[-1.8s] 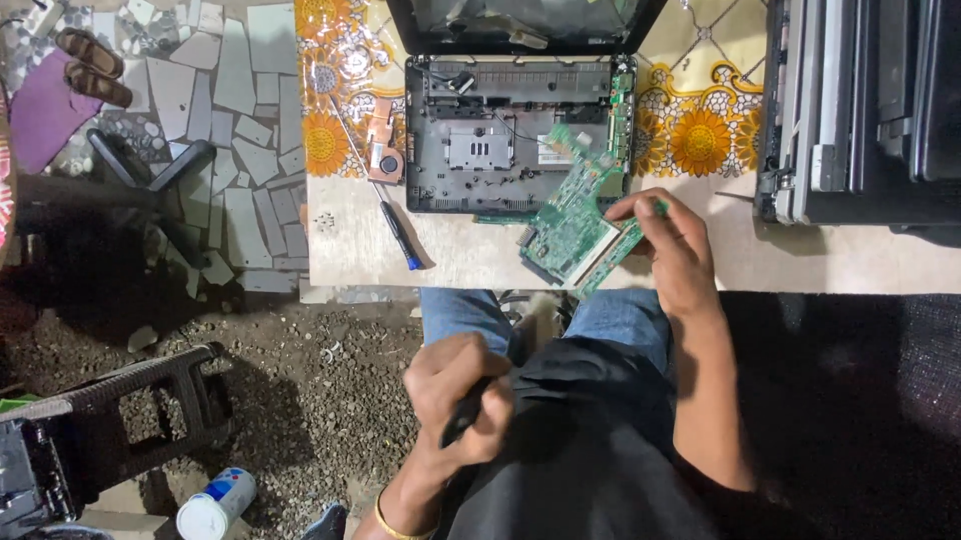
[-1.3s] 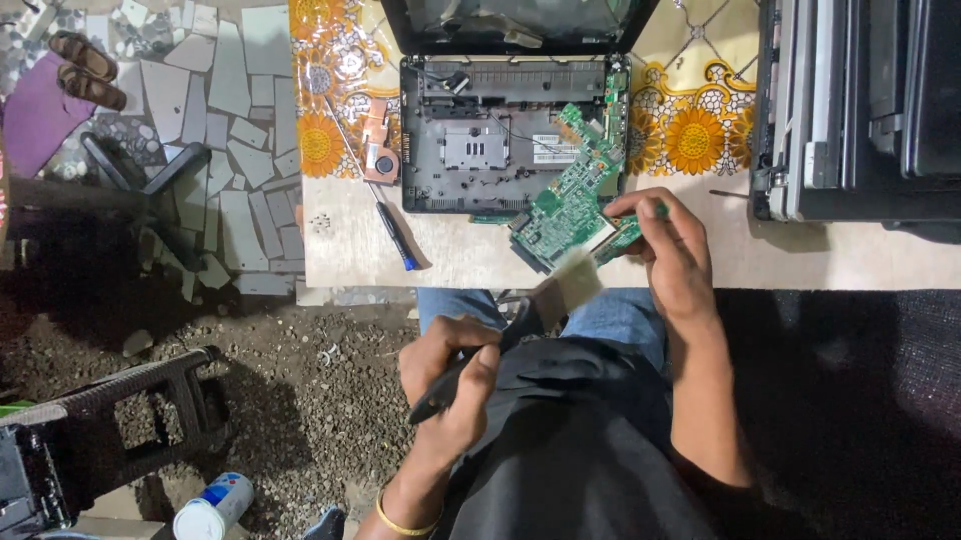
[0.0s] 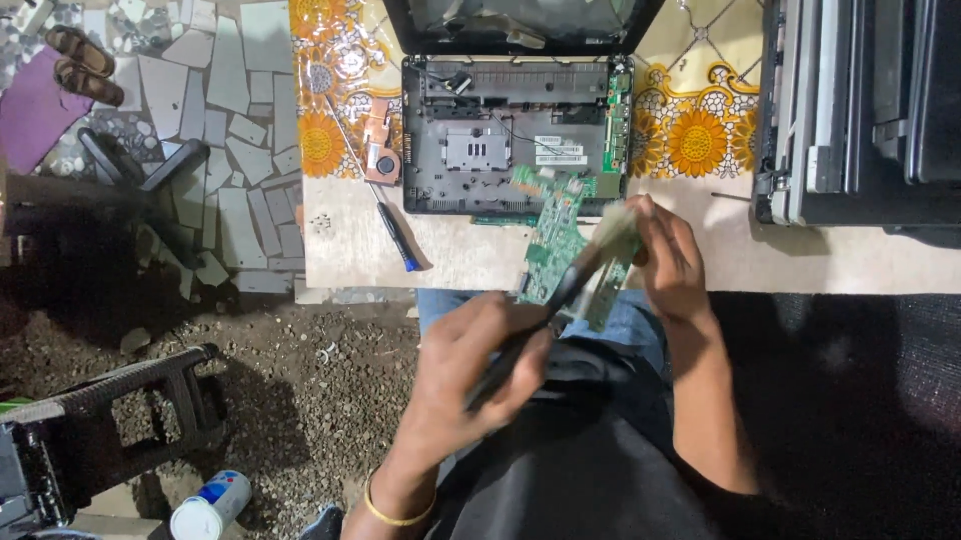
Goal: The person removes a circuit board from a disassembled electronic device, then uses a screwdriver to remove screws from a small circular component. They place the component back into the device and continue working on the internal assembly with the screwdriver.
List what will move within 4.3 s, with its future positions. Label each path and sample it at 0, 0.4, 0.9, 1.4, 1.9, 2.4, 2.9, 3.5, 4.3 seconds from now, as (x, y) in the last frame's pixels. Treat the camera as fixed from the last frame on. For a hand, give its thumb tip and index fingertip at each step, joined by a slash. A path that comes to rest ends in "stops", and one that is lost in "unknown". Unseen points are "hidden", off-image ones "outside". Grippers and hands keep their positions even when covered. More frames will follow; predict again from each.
green circuit board: (566, 247) (588, 263) (673, 202) (643, 220) (563, 276) (452, 264) (474, 240) (493, 185) (539, 220)
black-handled paintbrush: (559, 297) (553, 405) (605, 282) (578, 270) stops
left hand: (545, 338)/(544, 328) (548, 412)/(538, 414) (589, 294)/(591, 278) (554, 272)/(552, 246) (525, 286)/(532, 285) (427, 299)/(426, 288) (444, 274)/(454, 260) (517, 229)/(492, 222) (461, 261)/(468, 257)
right hand: (648, 208)/(619, 216) (666, 198)/(622, 238) (778, 189)/(733, 216) (736, 199)/(702, 230) (610, 218)/(594, 244) (555, 160)/(566, 144) (577, 126)/(574, 129) (559, 137)/(556, 137) (546, 137)/(547, 133)

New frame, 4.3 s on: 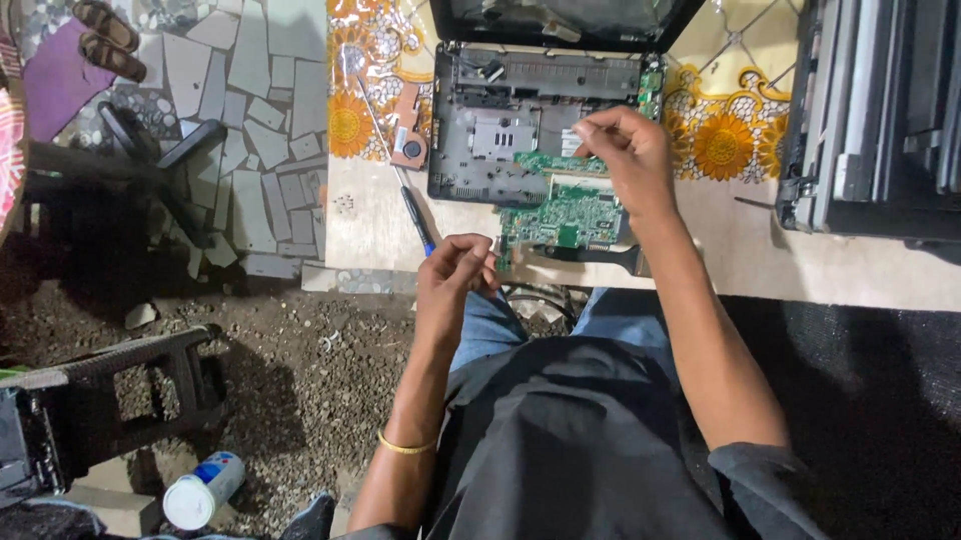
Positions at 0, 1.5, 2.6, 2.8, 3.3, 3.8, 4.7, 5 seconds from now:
green circuit board: (563, 210) (542, 178) (501, 196) (500, 188) (480, 164) (487, 146) (490, 129) (486, 128)
left hand: (483, 246)/(489, 244) (471, 207)/(478, 197) (400, 208)/(423, 199) (449, 213)/(452, 207) (429, 184)/(424, 174) (440, 164)/(437, 157) (423, 173)/(429, 150) (425, 172)/(426, 149)
right hand: (576, 127)/(576, 124) (612, 106)/(609, 113) (545, 185)/(555, 147) (536, 170)/(545, 136) (548, 136)/(557, 126) (536, 144)/(552, 124) (530, 130)/(543, 98) (527, 127)/(541, 97)

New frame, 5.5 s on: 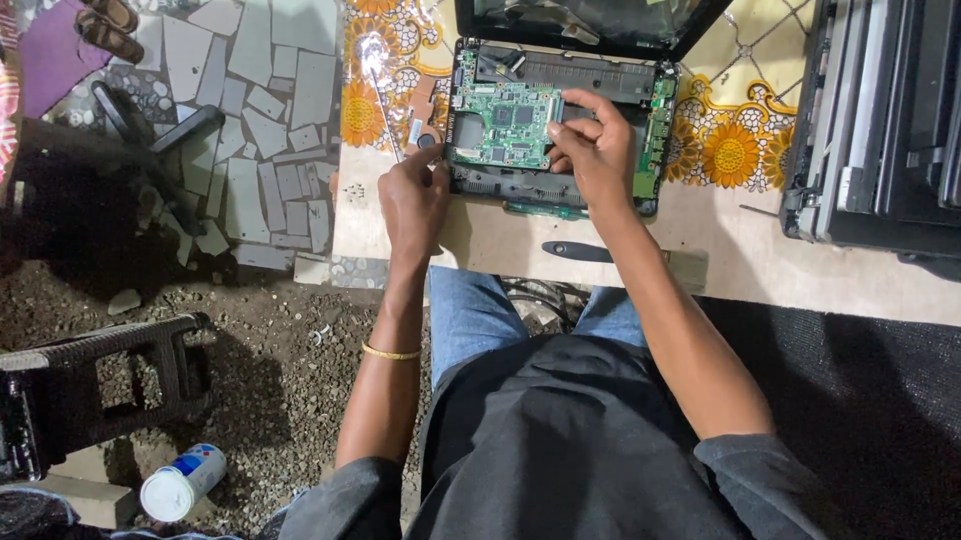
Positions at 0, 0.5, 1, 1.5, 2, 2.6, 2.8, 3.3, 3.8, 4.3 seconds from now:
left hand: (440, 167)/(439, 144) (440, 165)/(439, 143) (444, 163)/(444, 144) (534, 178)/(514, 136) (562, 150)/(514, 83) (553, 175)/(521, 97) (551, 172)/(521, 104) (547, 171)/(518, 104) (495, 156)/(505, 100) (489, 140)/(491, 124)
right hand: (548, 126)/(561, 96) (548, 129)/(559, 100) (552, 123)/(560, 102) (569, 141)/(570, 131) (577, 123)/(581, 117) (589, 80)/(584, 77) (581, 72)/(581, 75) (520, 127)/(518, 128) (518, 178)/(523, 178) (560, 132)/(559, 135)

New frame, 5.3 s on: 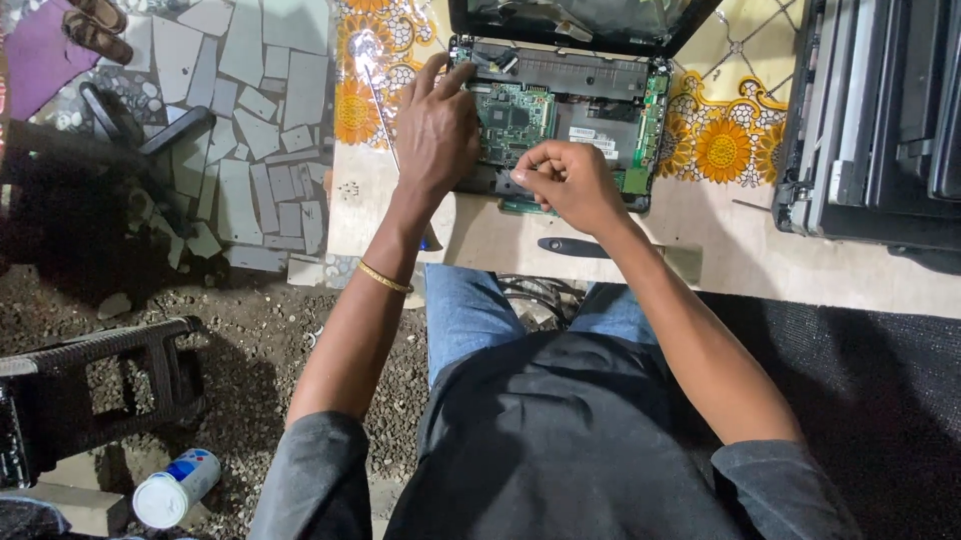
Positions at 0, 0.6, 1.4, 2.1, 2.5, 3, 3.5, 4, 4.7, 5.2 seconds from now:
green circuit board: (506, 121) (506, 120) (508, 121) (509, 123) (513, 125) (515, 119) (529, 118) (527, 119) (509, 124) (509, 125)
left hand: (472, 109)/(470, 121) (460, 101)/(459, 111) (461, 113)/(476, 81) (468, 111)/(480, 74) (483, 108)/(497, 82) (547, 123)/(514, 86) (564, 139)/(509, 77) (559, 143)/(507, 84) (468, 86)/(468, 75) (465, 85)/(463, 80)
right hand: (516, 173)/(519, 177) (494, 182)/(497, 186) (604, 68)/(604, 69) (595, 117)/(590, 125) (578, 140)/(581, 141) (578, 142)/(582, 147) (611, 99)/(608, 100) (580, 155)/(585, 153) (579, 140)/(592, 142) (577, 130)/(589, 131)

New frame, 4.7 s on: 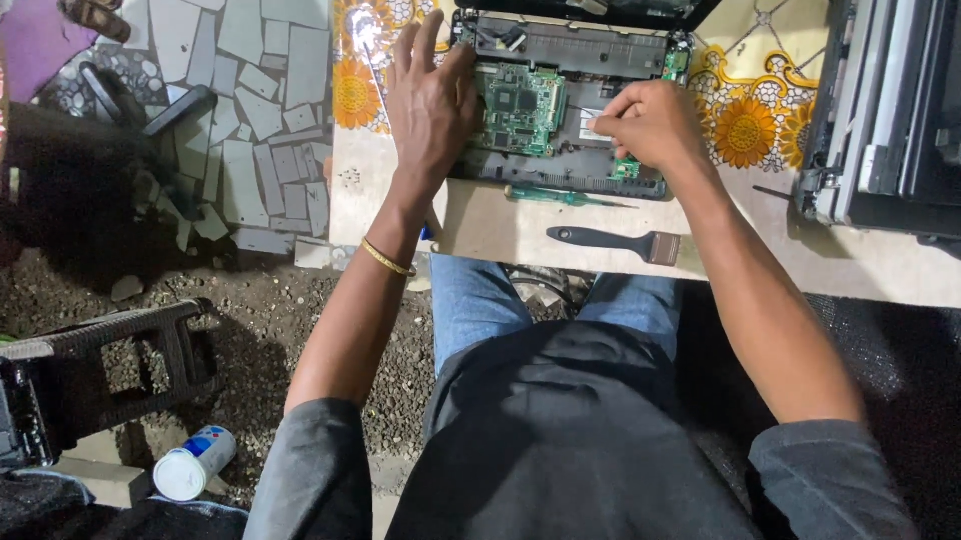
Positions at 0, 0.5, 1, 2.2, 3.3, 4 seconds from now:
left hand: (472, 66)/(471, 54) (468, 65)/(467, 60) (457, 73)/(470, 50) (453, 82)/(480, 70) (510, 300)/(495, 313) (559, 159)/(548, 96)
right hand: (590, 124)/(604, 126) (588, 113)/(601, 114) (592, 106)/(607, 97) (605, 126)/(603, 128) (702, 176)/(704, 177) (678, 209)/(676, 209)

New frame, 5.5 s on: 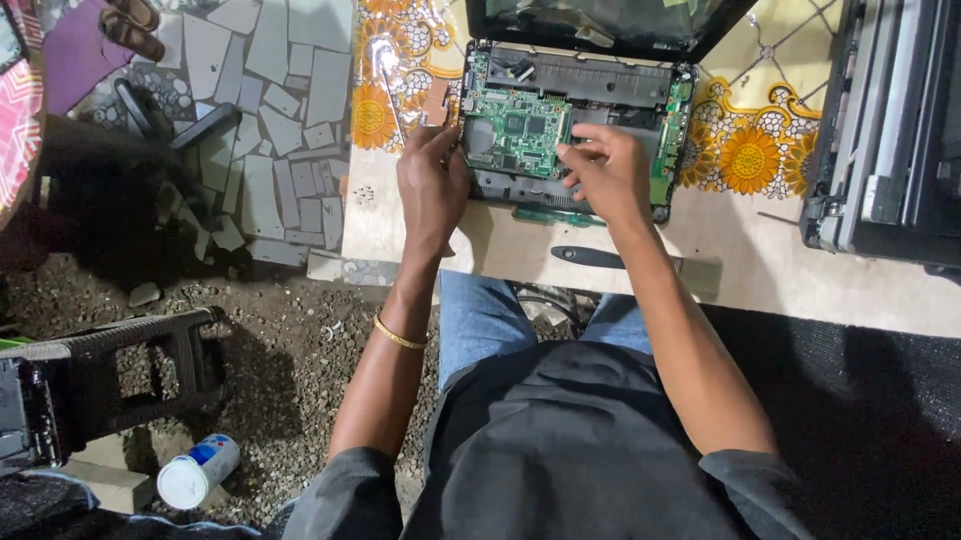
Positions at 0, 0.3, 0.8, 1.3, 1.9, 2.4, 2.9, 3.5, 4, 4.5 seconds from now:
copper heatsink with fan: (437, 108) (437, 108) (437, 108) (437, 108) (437, 108) (437, 108) (440, 142) (470, 157) (544, 169) (583, 217)
long screwdriver with black and blue handle: (399, 132) (399, 132) (399, 132) (399, 132) (399, 132) (399, 132) (399, 132) (399, 132) (411, 166) (388, 176)
left hand: (457, 151)/(459, 129) (451, 147)/(460, 131) (456, 117)/(469, 94) (446, 122)/(459, 88) (441, 119)/(452, 99) (393, 179)/(395, 165) (432, 156)/(423, 167) (453, 178)/(450, 180) (437, 205)/(399, 195) (396, 226)/(387, 217)
right hand: (559, 146)/(577, 134) (561, 152)/(572, 135) (557, 137)/(564, 133) (558, 127)/(563, 123) (559, 130)/(574, 115) (558, 130)/(575, 118) (612, 132)/(614, 128) (572, 185)/(563, 170) (579, 163)/(576, 166) (604, 206)/(609, 214)

